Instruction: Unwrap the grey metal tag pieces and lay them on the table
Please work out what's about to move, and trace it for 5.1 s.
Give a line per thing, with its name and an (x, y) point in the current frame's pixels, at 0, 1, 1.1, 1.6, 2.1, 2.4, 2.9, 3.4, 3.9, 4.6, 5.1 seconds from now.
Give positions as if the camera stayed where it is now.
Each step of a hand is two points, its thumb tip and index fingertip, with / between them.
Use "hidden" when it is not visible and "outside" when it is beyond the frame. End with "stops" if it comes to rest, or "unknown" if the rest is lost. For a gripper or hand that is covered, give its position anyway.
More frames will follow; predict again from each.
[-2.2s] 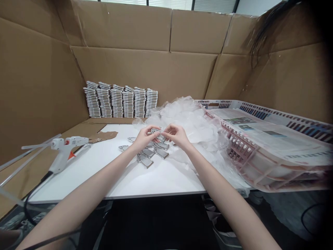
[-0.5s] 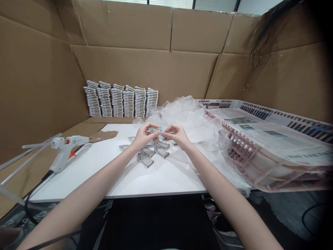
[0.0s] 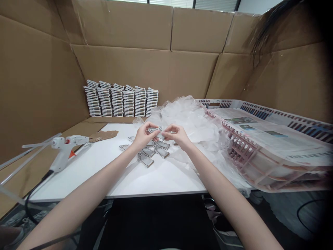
grey arched metal tag: (160, 131) (157, 131) (158, 131) (159, 133) (159, 133) (159, 133) (159, 132) (159, 132) (153, 129) (126, 134) (124, 135)
left hand: (161, 131)/(156, 128) (163, 135)/(160, 129) (163, 135)/(160, 128) (161, 132)/(160, 129) (160, 130)/(160, 129) (161, 132)/(161, 129) (162, 134)/(161, 129) (162, 134)/(161, 130) (152, 127)/(152, 124) (124, 134)/(125, 132) (149, 133)/(152, 130)
right hand: (161, 133)/(167, 134) (162, 134)/(166, 134) (161, 135)/(166, 134) (161, 135)/(167, 134) (161, 135)/(166, 134) (161, 134)/(167, 134) (162, 134)/(166, 134) (161, 136)/(167, 134) (164, 133)/(167, 133) (167, 150)/(167, 144) (167, 150)/(166, 144)

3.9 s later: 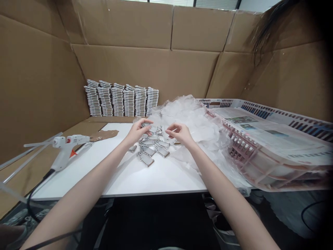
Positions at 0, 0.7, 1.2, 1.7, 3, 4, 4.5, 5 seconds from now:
grey arched metal tag: (153, 128) (127, 133) stops
grey arched metal tag: hidden hidden (150, 131) (159, 130) (160, 131) (160, 135) stops
left hand: (152, 127)/(152, 124) (125, 134)/(125, 131) (150, 132)/(153, 130) (158, 130)/(160, 130) (159, 133)/(158, 126) (161, 132)/(159, 129) stops
right hand: (164, 133)/(167, 133) (167, 150)/(167, 144) (167, 149)/(166, 143) (165, 135)/(166, 137) (161, 136)/(168, 132) (161, 136)/(162, 137) (159, 136)/(161, 138) (159, 138)/(162, 138)

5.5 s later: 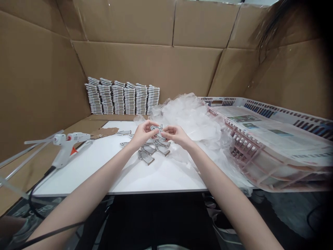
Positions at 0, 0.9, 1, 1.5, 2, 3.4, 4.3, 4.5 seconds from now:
grey arched metal tag: (159, 129) (128, 125) (128, 125) (130, 128) hidden (130, 128) stops
grey arched metal tag: hidden hidden hidden hidden (141, 128) (132, 120) (164, 129) (164, 129)
left hand: (161, 131)/(158, 127) (127, 124)/(126, 122) (127, 124)/(127, 122) (127, 125)/(127, 124) (142, 129)/(144, 130) (133, 120)/(132, 122) (165, 130)/(166, 129) (166, 129)/(167, 129)
right hand: (160, 134)/(162, 134) (179, 128)/(178, 130) (181, 130)/(179, 131) (188, 135)/(187, 134) (185, 137)/(186, 137) (189, 118)/(191, 117) (166, 128)/(170, 128) (166, 127)/(169, 128)

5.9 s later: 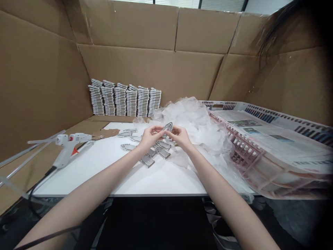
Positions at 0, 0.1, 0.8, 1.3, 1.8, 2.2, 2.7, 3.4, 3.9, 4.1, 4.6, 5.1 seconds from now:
grey arched metal tag: (168, 128) (167, 128) (169, 131) (169, 131) (165, 133) (161, 132) (142, 125) hidden hidden hidden hidden hidden
grey arched metal tag: hidden hidden hidden hidden hidden hidden (161, 131) (166, 130) (169, 128) (170, 131) (168, 133) (158, 132)
left hand: (167, 131)/(163, 129) (167, 132)/(163, 129) (167, 134)/(164, 131) (167, 135)/(165, 130) (164, 132)/(165, 126) (163, 135)/(163, 132) (141, 125)/(139, 123) (156, 132)/(160, 134) (170, 133)/(176, 127) (172, 136)/(175, 130) (171, 130)/(172, 125) (160, 126)/(158, 123)
right hand: (163, 132)/(167, 133) (164, 131)/(167, 133) (166, 128)/(167, 133) (165, 129)/(167, 133) (162, 135)/(161, 134) (162, 139)/(163, 134) (175, 129)/(174, 131) (177, 130)/(177, 132) (181, 129)/(180, 130) (184, 130)/(182, 129) (177, 125)/(175, 127) (193, 123)/(193, 124)

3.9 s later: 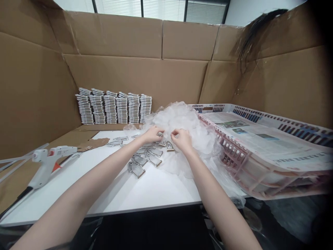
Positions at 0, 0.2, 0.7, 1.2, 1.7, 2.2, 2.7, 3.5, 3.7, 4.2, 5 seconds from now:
grey arched metal tag: (161, 135) (162, 137) (160, 139) (148, 140) (146, 147) (146, 148) (145, 146) (148, 142) (149, 142) (152, 139) (154, 139)
left hand: (162, 139)/(168, 132) (165, 143)/(167, 135) (163, 136)/(164, 131) (150, 134)/(149, 130) (146, 140)/(149, 136) (146, 141)/(149, 138) (145, 141)/(146, 139) (146, 140)/(147, 139) (149, 141)/(149, 139) (152, 139)/(153, 130) (155, 140)/(157, 131)
right hand: (173, 135)/(171, 136) (176, 135)/(174, 135) (168, 131)/(167, 132) (184, 127)/(185, 129) (177, 127)/(181, 133) (188, 132)/(189, 137) (177, 139)/(176, 139) (177, 141)/(177, 139) (175, 136)/(176, 136) (165, 133)/(167, 133) (159, 138)/(163, 137)

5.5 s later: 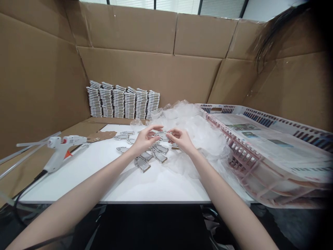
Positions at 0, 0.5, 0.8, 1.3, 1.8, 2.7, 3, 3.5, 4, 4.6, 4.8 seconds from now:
grey arched metal tag: (163, 135) (162, 135) (162, 135) (162, 136) (168, 143) hidden hidden hidden hidden hidden hidden
grey arched metal tag: (175, 145) (175, 145) (175, 145) (175, 145) (175, 145) (179, 142) (179, 143) (180, 137) (181, 139) (177, 142) (176, 141)
left hand: (162, 137)/(164, 128) (162, 137)/(162, 130) (162, 137)/(162, 132) (162, 137)/(163, 133) (166, 141)/(171, 140) (182, 148)/(180, 141) (180, 146)/(180, 137) (175, 133)/(172, 131) (168, 134)/(164, 131) (169, 134)/(166, 133) (169, 134)/(167, 133)
right hand: (166, 135)/(168, 135) (163, 139)/(165, 135) (163, 138)/(164, 135) (163, 137)/(164, 137) (185, 136)/(185, 138) (187, 145)/(185, 142) (186, 143)/(184, 141) (187, 141)/(185, 140) (184, 131)/(185, 134) (177, 129)/(177, 131) (173, 134)/(172, 132)

